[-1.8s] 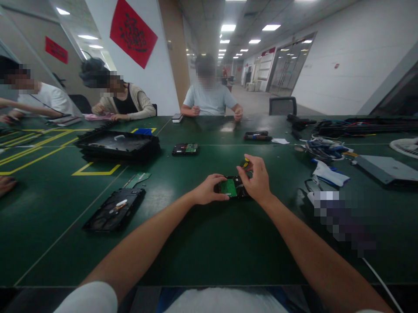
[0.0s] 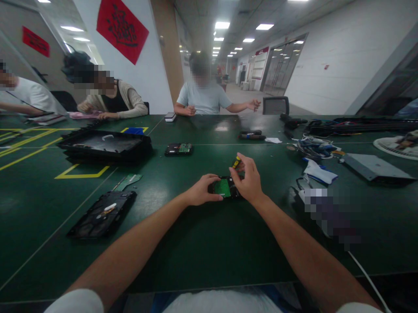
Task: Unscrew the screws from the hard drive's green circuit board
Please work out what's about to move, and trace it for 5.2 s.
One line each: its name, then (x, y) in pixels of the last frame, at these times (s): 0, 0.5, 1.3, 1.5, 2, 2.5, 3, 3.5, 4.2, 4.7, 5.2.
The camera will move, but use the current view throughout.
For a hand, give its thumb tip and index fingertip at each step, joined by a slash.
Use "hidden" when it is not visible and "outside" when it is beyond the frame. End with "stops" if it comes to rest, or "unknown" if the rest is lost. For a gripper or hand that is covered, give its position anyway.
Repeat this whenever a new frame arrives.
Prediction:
yellow and black screwdriver: (235, 165) (236, 163) (237, 162) (238, 162) (242, 160) (248, 161) (244, 163) stops
right hand: (234, 169)/(238, 153) (236, 169)/(238, 152) (236, 168)/(239, 152) (238, 167)/(240, 151) (246, 161)/(245, 151) (244, 161)/(245, 152) (244, 160)/(242, 153) (248, 156)/(241, 155) stops

